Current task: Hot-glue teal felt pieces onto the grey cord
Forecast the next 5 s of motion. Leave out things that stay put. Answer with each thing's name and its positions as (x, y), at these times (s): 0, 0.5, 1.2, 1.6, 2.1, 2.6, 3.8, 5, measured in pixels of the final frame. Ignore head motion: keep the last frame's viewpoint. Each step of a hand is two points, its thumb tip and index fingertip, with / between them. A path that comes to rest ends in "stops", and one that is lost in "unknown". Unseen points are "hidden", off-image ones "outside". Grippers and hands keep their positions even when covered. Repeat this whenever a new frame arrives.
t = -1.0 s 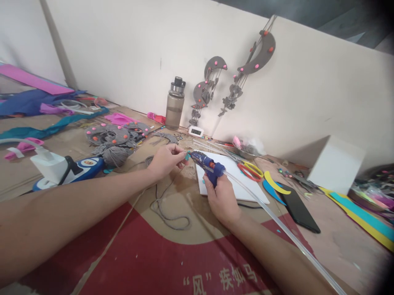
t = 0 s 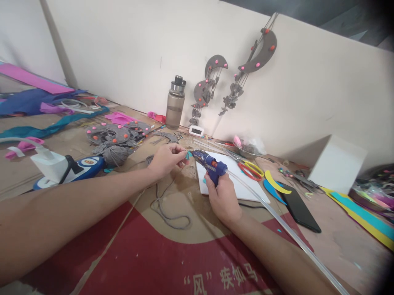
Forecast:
blue hot glue gun: (211, 165) (210, 165) (210, 165) (210, 165) (219, 160) (224, 161) (229, 173) (229, 173)
grey cord: (167, 216) (167, 217) (166, 217) (166, 217) (167, 216) (166, 216) (169, 211) (172, 210)
right hand: (208, 175)/(208, 168) (208, 175)/(208, 167) (207, 175)/(207, 167) (207, 176)/(208, 168) (213, 169)/(215, 165) (219, 165)/(222, 170) (200, 157)/(201, 158) (199, 161)/(201, 163)

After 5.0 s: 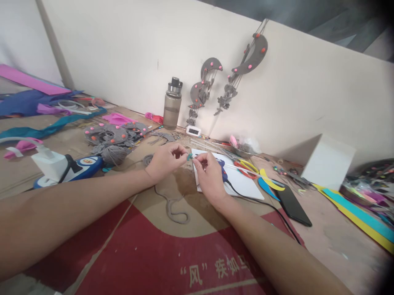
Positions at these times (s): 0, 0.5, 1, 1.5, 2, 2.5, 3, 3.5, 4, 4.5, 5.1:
small teal felt piece: (189, 157) (189, 158) (189, 161) (190, 163) (190, 163) (191, 163) (190, 164) stops
left hand: (187, 156)/(186, 157) (185, 158)/(185, 160) (187, 158)/(187, 161) (188, 160)/(187, 161) (189, 161)/(188, 163) stops

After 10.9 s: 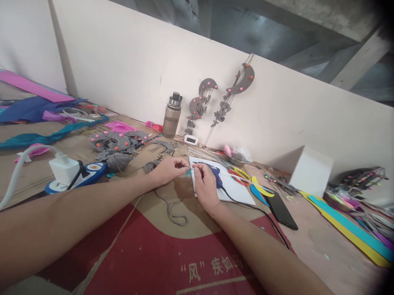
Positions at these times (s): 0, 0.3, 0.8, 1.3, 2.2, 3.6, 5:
blue hot glue gun: (215, 175) (215, 175) (215, 175) (215, 175) (215, 175) (214, 168) (209, 148)
small teal felt piece: (188, 173) (188, 174) (189, 173) (190, 173) (188, 161) (176, 143) (178, 143)
grey cord: (169, 209) (169, 209) (170, 208) (170, 208) (169, 206) (159, 194) (159, 194)
left hand: (190, 169)/(188, 171) (189, 169)/(188, 171) (189, 171)/(189, 172) (189, 172)/(191, 172) (186, 159)/(185, 161) (174, 140)/(173, 143) (177, 140)/(176, 142)
right hand: (198, 168)/(192, 167) (194, 171)/(192, 171) (195, 171)/(193, 173) (196, 172)/(193, 172) (193, 169)/(190, 170) (220, 161)/(219, 165) (203, 158)/(202, 154)

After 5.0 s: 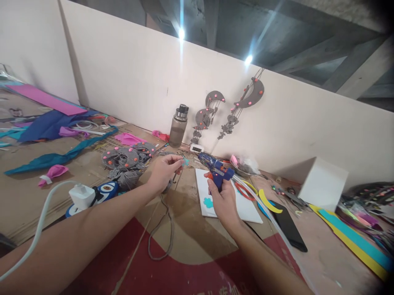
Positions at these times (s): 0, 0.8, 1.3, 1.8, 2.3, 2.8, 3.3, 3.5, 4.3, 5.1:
blue hot glue gun: (216, 168) (208, 173) stops
right hand: (210, 181)/(209, 174) (206, 183)/(204, 178) (204, 185)/(204, 178) stops

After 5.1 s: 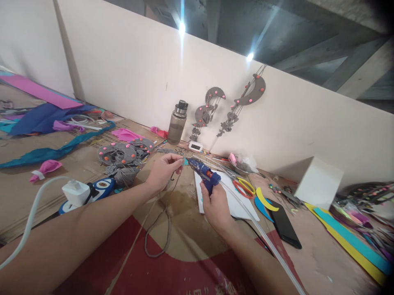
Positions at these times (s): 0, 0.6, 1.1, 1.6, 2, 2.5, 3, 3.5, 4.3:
blue hot glue gun: (205, 172) (205, 172) (205, 172) (213, 174) (217, 175) (221, 192) stops
small teal felt piece: (186, 162) (186, 163) (186, 162) (182, 159) (185, 162) (189, 164) (188, 164) (191, 165) (192, 171)
grey cord: (166, 213) (167, 213) (167, 213) (166, 212) (166, 211) (166, 212) (167, 229) (169, 225) (169, 223)
left hand: (184, 160)/(183, 161) (185, 161)/(183, 162) (184, 160)/(183, 162) (183, 158)/(180, 159) (184, 160)/(183, 161) (187, 163)/(187, 164) (186, 163)/(187, 163) (189, 165)/(191, 164) (192, 169)/(194, 168)

